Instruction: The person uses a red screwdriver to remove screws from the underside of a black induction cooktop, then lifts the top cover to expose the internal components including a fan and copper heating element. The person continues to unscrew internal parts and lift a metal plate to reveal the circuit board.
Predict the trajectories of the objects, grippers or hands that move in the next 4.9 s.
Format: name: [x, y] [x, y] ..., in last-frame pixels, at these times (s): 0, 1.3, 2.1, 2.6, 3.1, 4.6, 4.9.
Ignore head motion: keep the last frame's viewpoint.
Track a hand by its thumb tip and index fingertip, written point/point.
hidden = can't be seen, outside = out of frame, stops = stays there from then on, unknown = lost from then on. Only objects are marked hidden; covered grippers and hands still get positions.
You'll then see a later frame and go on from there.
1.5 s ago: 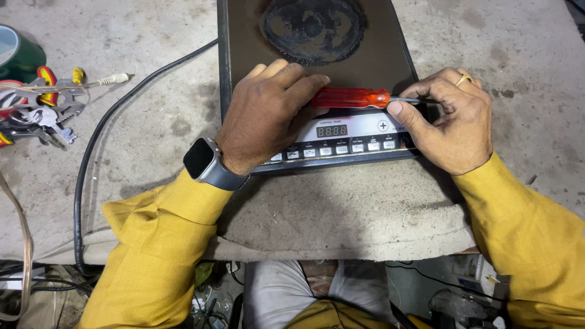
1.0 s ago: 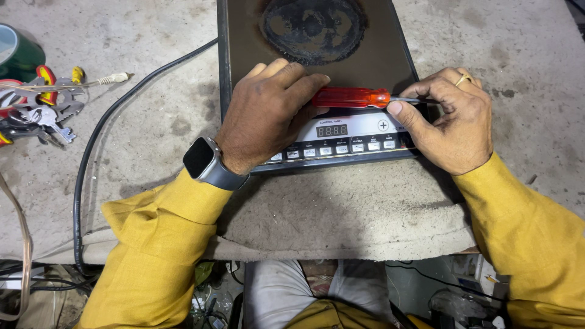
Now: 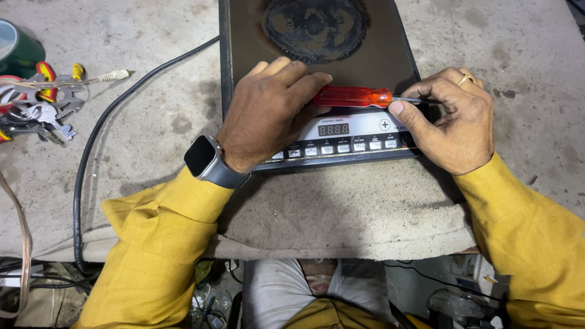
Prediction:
red-handled screwdriver: [372, 97] [366, 99] [445, 105] [457, 161] [457, 161] [469, 150] [406, 144]
black induction cooktop: [320, 68] [320, 68] [326, 63] [340, 59] [402, 77] [303, 116] [303, 116]
left hand: [327, 109]/[327, 76] [327, 109]/[326, 79] [246, 47]/[203, 34] [255, 37]/[207, 13] [239, 21]/[217, 8] [304, 205]/[317, 184] [321, 211]/[330, 193]
right hand: [391, 107]/[408, 104] [393, 102]/[407, 98] [462, 116]/[494, 99] [335, 137]/[333, 99] [551, 50]/outside [488, 83]/[466, 69] [444, 98]/[426, 76]

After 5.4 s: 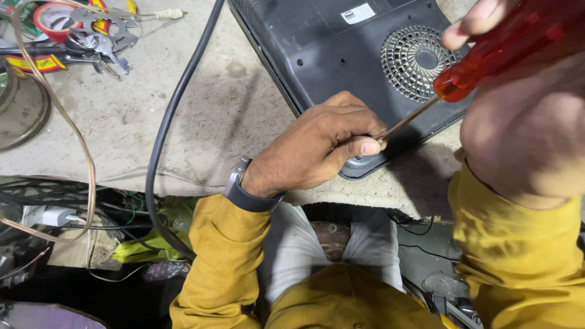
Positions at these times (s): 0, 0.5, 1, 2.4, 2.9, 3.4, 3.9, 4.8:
red-handled screwdriver: [457, 82] [461, 53] [453, 70] [452, 62] [453, 75] [472, 56] outside outside
black induction cooktop: [366, 64] [366, 64] [366, 64] [366, 64] [366, 64] [366, 64] [376, 56] [391, 50]
left hand: [382, 150]/[378, 143] [379, 146]/[397, 127] [393, 139]/[372, 132] [394, 154]/[368, 69] [390, 151]/[368, 91] [375, 159]/[367, 114] [360, 156]/[347, 151] [154, 96]/[141, 104]
right hand: [502, 91]/[486, 46] [524, 10]/outside [376, 142]/[393, 90] [395, 116]/[405, 90] [394, 121]/[406, 74] [403, 118]/[406, 80] outside [548, 39]/[544, 29]

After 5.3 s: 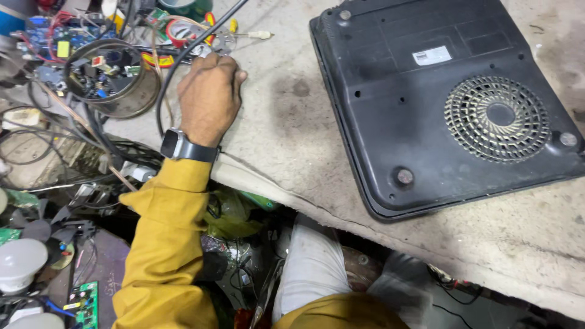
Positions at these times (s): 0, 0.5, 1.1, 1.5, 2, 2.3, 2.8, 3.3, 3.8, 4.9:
red-handled screwdriver: hidden hidden [518, 46] outside outside outside outside outside outside outside
black induction cooktop: [443, 101] [443, 101] [443, 101] [422, 103] [424, 108] [417, 107] stops
left hand: [242, 76]/[233, 74] [332, 130]/[322, 86] outside/[558, 73] [501, 214]/[515, 151] [400, 197]/[393, 162] [501, 185]/[504, 166] [562, 210]/[568, 204] [566, 217]/[541, 193] [553, 208]/[530, 204] [544, 204]/[568, 123]

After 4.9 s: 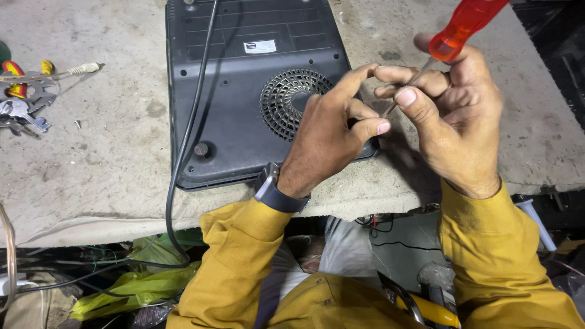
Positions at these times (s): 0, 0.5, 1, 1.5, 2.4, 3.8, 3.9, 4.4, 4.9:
red-handled screwdriver: [450, 43] [432, 57] hidden hidden [398, 148] [470, 88] [459, 70] [460, 85] [467, 81]
black induction cooktop: [269, 84] [269, 84] [269, 84] [269, 84] [341, 73] [368, 88] stops
black power cord: [189, 128] [189, 128] [189, 128] [189, 128] [128, 14] [177, 194] [179, 191] [262, 238] [262, 238]
left hand: [387, 125]/[372, 58] [362, 140]/[357, 132] [299, 124]/[279, 117] [101, 102]/[78, 93] [136, 44]/outside [174, 272]/[120, 255] [170, 253]/[121, 234] [407, 137]/[411, 116] [429, 136]/[417, 130]
right hand: [400, 93]/[419, 48] [407, 94]/[416, 61] unknown

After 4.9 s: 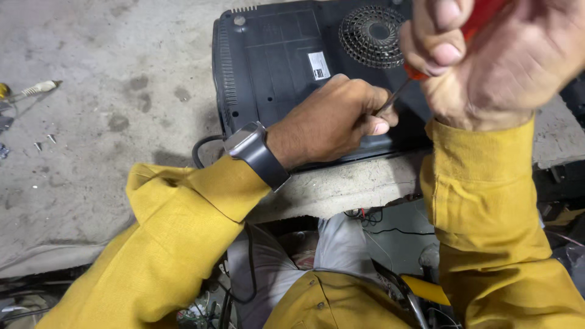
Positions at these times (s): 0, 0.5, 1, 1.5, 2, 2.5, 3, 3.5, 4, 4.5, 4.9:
red-handled screwdriver: [422, 66] [409, 50] [332, 28] [258, 50] [233, 68] [240, 82] [221, 71] [250, 68] [240, 58] [263, 50] [257, 52]
left hand: [394, 126]/[384, 120] [395, 137]/[357, 129] [224, 88]/[261, 88] [262, 142]/[268, 130] [267, 138]/[251, 146] [261, 120]/[272, 119] [276, 122]/[262, 128] [276, 139]/[248, 136] [263, 128]/[230, 87] [264, 136]/[233, 79] [270, 142]/[226, 74]
right hand: outside/[475, 21] [479, 34]/[431, 56] [327, 41]/[319, 54] [241, 60]/[259, 54] [237, 77]/[249, 38] [231, 48]/[230, 21] [234, 62]/[228, 34] [230, 109]/[237, 71] [238, 121]/[234, 80] [249, 123]/[241, 90] [240, 126]/[234, 92]

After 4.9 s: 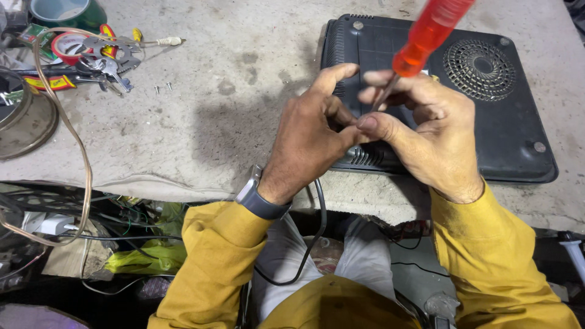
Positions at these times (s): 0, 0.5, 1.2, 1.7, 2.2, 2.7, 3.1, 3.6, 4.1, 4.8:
red-handled screwdriver: [415, 53] [489, 42] [401, 24] [401, 34] [397, 36] [407, 29] [377, 39] [379, 36] [385, 26] [499, 5]
black induction cooktop: [437, 99] [437, 99] [437, 99] [437, 99] [437, 99] [437, 99] [437, 99] [437, 99] [437, 99] [424, 104]
left hand: [372, 138]/[349, 68] [334, 111]/[347, 89] [325, 74]/[328, 61] [326, 84]/[329, 73] [334, 86]/[336, 78] [329, 57]/[332, 31] [325, 62]/[330, 40] [322, 65]/[323, 44] [320, 72]/[321, 51] [446, 282]/[417, 204]
right hand: [369, 114]/[373, 83] [416, 80]/[423, 55] [355, 80]/[366, 66] [356, 81]/[354, 70] [353, 87]/[355, 78] [354, 79]/[357, 47] [345, 85]/[346, 65] [342, 83]/[346, 56] [355, 74]/[354, 45] [490, 24]/[496, 21]

